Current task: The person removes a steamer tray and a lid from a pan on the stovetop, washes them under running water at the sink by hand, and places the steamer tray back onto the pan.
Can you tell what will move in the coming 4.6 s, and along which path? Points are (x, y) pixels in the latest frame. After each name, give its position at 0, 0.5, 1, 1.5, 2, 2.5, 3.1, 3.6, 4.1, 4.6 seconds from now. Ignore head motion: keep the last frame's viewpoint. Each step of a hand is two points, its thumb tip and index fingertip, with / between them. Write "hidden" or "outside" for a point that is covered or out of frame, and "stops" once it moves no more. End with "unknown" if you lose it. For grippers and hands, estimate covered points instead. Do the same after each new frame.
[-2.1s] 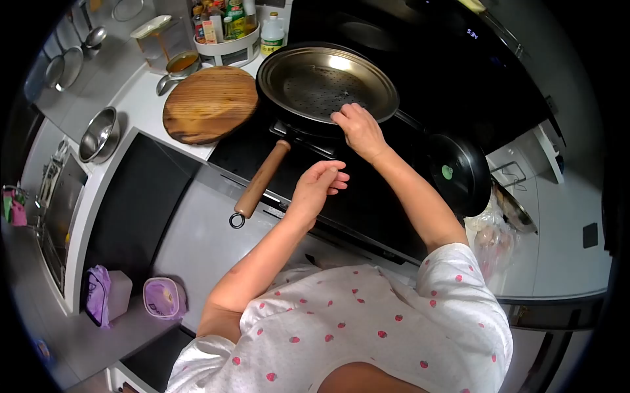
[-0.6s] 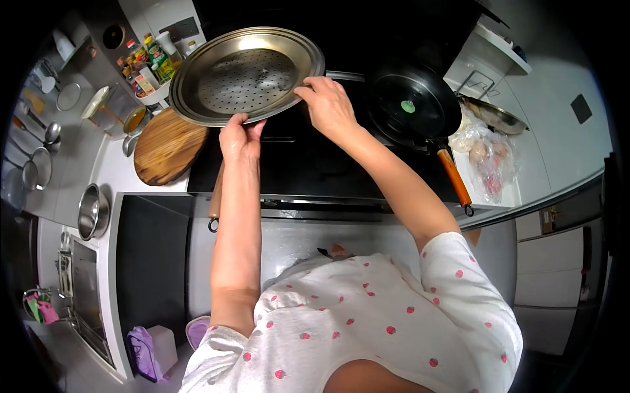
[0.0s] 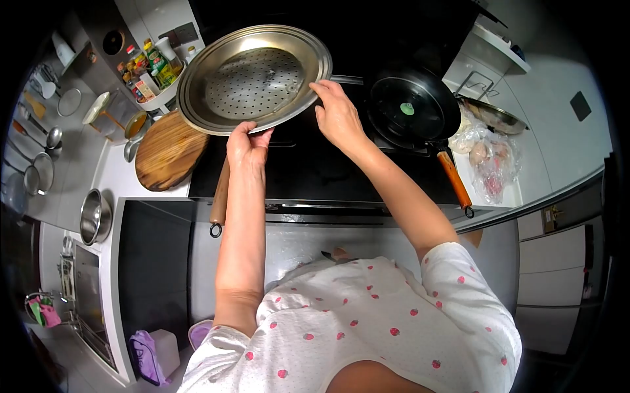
perforated steel steamer tray: (254, 81) (246, 81) (226, 85) (219, 71) (247, 62) (341, 69) (432, 97) (425, 103) (417, 103) (419, 103)
left hand: (254, 122)/(250, 111) (252, 126)/(249, 117) (232, 124)/(232, 118) (200, 97)/(206, 90) (230, 93)/(229, 83) (316, 97)/(316, 87) (421, 118)/(421, 115) (411, 117)/(411, 124) (380, 109)/(378, 113) (378, 105)/(378, 106)
right hand: (320, 107)/(316, 86) (311, 101)/(308, 89) (293, 87)/(290, 69) (318, 96)/(320, 86) (320, 108)/(320, 97) (382, 122)/(383, 113) (475, 121)/(468, 123) (464, 126)/(466, 129) (458, 127)/(456, 129) (458, 126)/(456, 130)

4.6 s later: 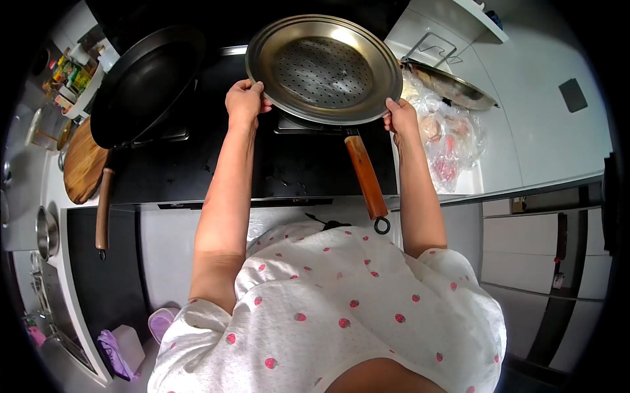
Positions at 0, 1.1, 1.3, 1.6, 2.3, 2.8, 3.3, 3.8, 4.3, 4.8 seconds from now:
perforated steel steamer tray: (324, 71) (326, 72) (327, 71) (335, 66) (334, 66) (338, 57) (327, 46) (312, 32) (298, 32) (297, 32)
left hand: (260, 81)/(262, 83) (268, 85)/(269, 87) (269, 86)/(268, 86) (281, 74)/(277, 74) (288, 84)/(280, 78) (289, 62)/(282, 60) (279, 60)/(267, 54) (265, 57)/(249, 47) (257, 60)/(236, 49) (254, 63)/(235, 52)
right hand: (387, 99)/(384, 104) (385, 98)/(384, 102) (388, 97)/(388, 101) (395, 88)/(392, 89) (392, 93)/(388, 93) (400, 75)/(394, 75) (355, 80)/(356, 75) (330, 60)/(331, 44) (339, 64)/(349, 60) (334, 64)/(347, 61)

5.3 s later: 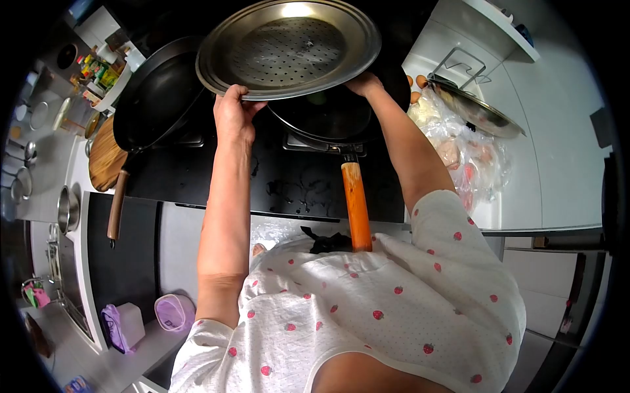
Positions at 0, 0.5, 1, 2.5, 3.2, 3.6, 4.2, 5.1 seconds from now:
perforated steel steamer tray: (288, 51) (293, 49) (285, 36) (285, 32) (312, 71) (335, 92) (328, 88) (328, 88)
glass lid with green knob: (317, 100) (310, 99) (302, 96) (361, 190) (451, 128) (456, 135) hidden (66, 292)
left hand: (244, 86)/(243, 81) (240, 84)/(240, 78) (227, 75)/(231, 71) (223, 70)/(228, 63) (275, 97)/(274, 90) (283, 114)/(284, 111) (239, 103)/(259, 90) (85, 276)/(87, 253)
right hand: (337, 75)/(345, 66) (331, 76)/(336, 63) (319, 89)/(339, 90) (378, 117)/(372, 115) (531, 177)/(531, 158) (493, 91)/(483, 85) (439, 89)/(427, 83) (89, 189)/(96, 186)

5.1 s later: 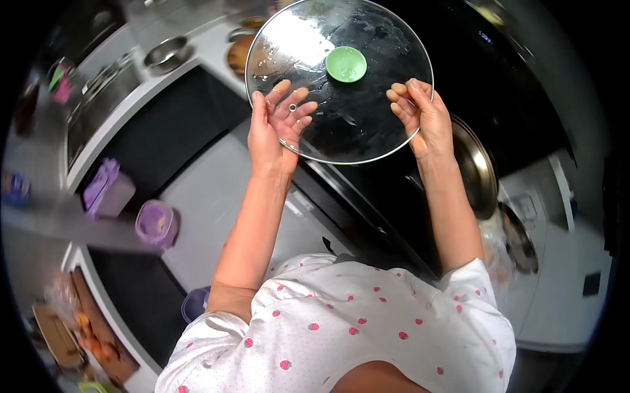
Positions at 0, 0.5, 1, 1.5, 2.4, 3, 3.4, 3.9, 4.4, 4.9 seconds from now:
glass lid with green knob: (342, 77) (106, 149) (91, 132) (80, 124) (86, 101) (88, 103) (88, 104) (88, 105) (91, 104) (92, 101)
left hand: (260, 95)/(288, 86) (104, 187)/(92, 171) (89, 152)/(84, 153) (78, 134)/(74, 138) (88, 104)/(85, 111) stops
right hand: (413, 81)/(410, 85) (147, 120)/(146, 125) (117, 107)/(117, 113) (99, 109)/(102, 109) (93, 98)/(89, 99) (77, 100)/(76, 96) (74, 103)/(76, 102) (76, 100)/(77, 100) (84, 113)/(85, 110) (85, 110)/(88, 107)

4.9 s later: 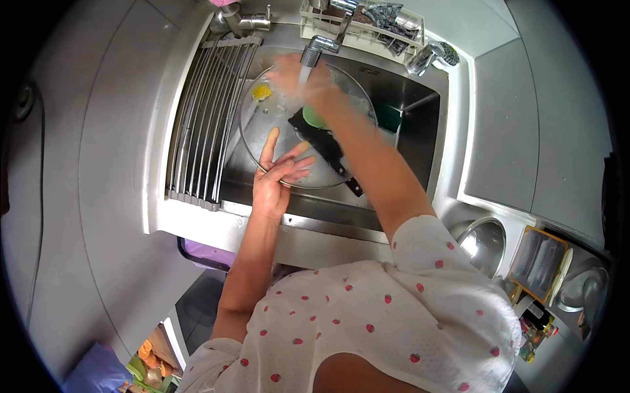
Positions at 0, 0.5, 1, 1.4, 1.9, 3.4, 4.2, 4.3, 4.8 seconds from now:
glass lid with green knob: (309, 124) (318, 103) (289, 122) (295, 121) (294, 128) (307, 112) (335, 118) (336, 122) (291, 131)
left hand: (292, 161)/(278, 131) (269, 127)/(276, 127) (285, 166)/(267, 137) (293, 160)/(276, 133) (286, 168)/(273, 140) (290, 149)/(284, 129) (277, 117)/(276, 114) (274, 131)/(272, 134) (275, 165)/(270, 139)
right hand: (272, 75)/(285, 60) (362, 97)/(361, 97) (338, 114)/(349, 110) (295, 107)/(298, 97) (300, 116)/(298, 108) (358, 118)/(357, 118) (369, 132)/(368, 126) (376, 128)/(372, 124) (347, 133)/(339, 135)

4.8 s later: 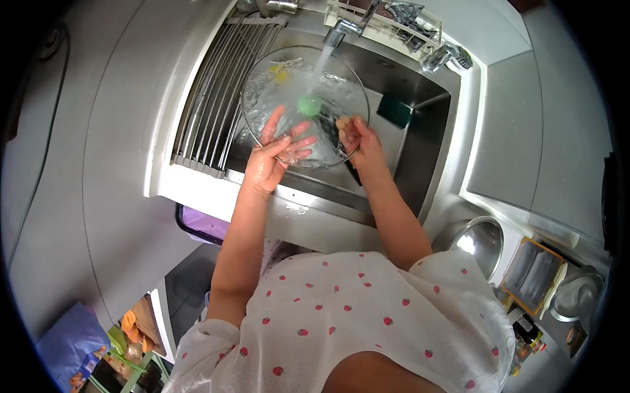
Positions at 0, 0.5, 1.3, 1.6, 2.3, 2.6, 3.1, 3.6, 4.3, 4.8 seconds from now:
glass lid with green knob: (306, 106) (323, 119) (310, 103) (331, 82) (307, 100) (319, 101) (307, 81) (296, 79) (287, 96) (278, 124)
metal faucet lever: (294, 5) (294, 5) (294, 5) (294, 5) (294, 5) (294, 5) (294, 5) outside (280, 3) hidden
left hand: (288, 134)/(285, 110) (306, 162)/(300, 123) (290, 142)/(284, 110) (282, 98)/(291, 101) (300, 148)/(290, 113) (310, 146)/(302, 113) (298, 124)/(291, 98) (289, 119)/(284, 92) (266, 152)/(264, 122) (260, 201)/(254, 172)
right hand: (359, 117)/(351, 118) (304, 65)/(315, 49) (354, 75)/(360, 76) (386, 84)/(378, 85) (343, 58)/(353, 66) (249, 93)/(248, 70) (290, 44)/(298, 28) (260, 5)/outside (328, 102)/(333, 93) (327, 117)/(331, 104)

